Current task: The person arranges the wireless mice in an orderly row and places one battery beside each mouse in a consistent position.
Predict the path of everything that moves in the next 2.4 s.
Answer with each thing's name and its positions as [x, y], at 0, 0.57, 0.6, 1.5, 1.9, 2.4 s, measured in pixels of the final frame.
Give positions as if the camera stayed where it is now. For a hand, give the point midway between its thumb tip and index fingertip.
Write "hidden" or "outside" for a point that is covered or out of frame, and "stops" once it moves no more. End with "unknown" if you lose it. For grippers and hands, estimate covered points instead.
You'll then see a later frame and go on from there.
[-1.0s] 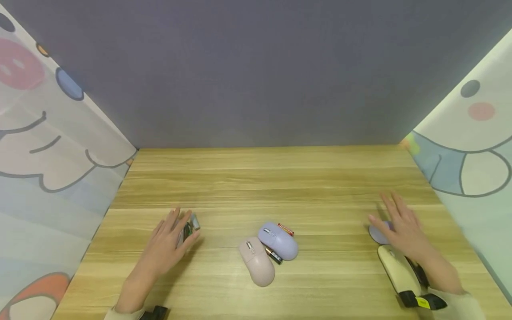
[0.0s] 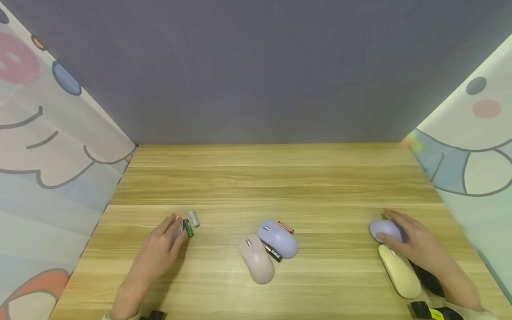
lavender wireless mouse: [389, 232] [388, 231] [388, 231] [388, 230] [382, 222] [363, 194]
right hand: [388, 227] [385, 232] [385, 232] [389, 234] [383, 227] [368, 200]

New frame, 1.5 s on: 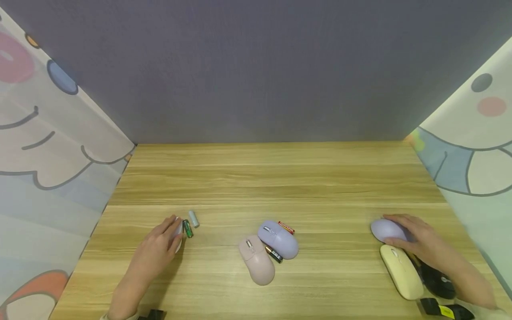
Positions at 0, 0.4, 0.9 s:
lavender wireless mouse: [390, 231] [384, 223] [365, 194]
right hand: [391, 234] [385, 228] [370, 200]

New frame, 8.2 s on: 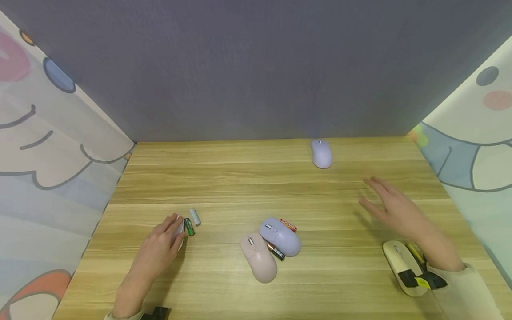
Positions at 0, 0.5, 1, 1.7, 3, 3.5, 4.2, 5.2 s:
pale yellow wireless mouse: [404, 268] [404, 268] [404, 268] [405, 268] [398, 262] [394, 258] [383, 245] [342, 204]
right hand: [368, 192] [383, 209] [387, 227] [386, 253] [385, 253] [383, 249] [375, 240] [339, 200]

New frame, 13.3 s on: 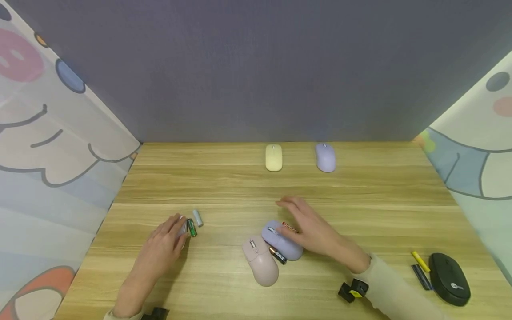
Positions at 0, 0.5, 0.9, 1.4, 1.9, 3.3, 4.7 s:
white wireless mouse: [178, 234] [178, 234] [178, 234] [177, 232] [177, 232] [176, 210] [207, 164]
left hand: [180, 231] [179, 230] [179, 231] [177, 231] [177, 230] [176, 209] [207, 160]
right hand: [277, 220] [276, 233] [276, 238] [276, 244] stops

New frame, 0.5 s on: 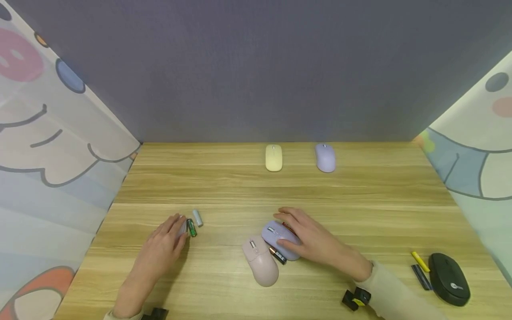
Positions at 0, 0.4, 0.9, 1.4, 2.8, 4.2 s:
white wireless mouse: [178, 234] [178, 234] [177, 232] [176, 232] [176, 210] [207, 164]
left hand: [179, 231] [179, 231] [177, 231] [177, 230] [176, 209] [207, 160]
right hand: [276, 234] [276, 238] [276, 244] stops

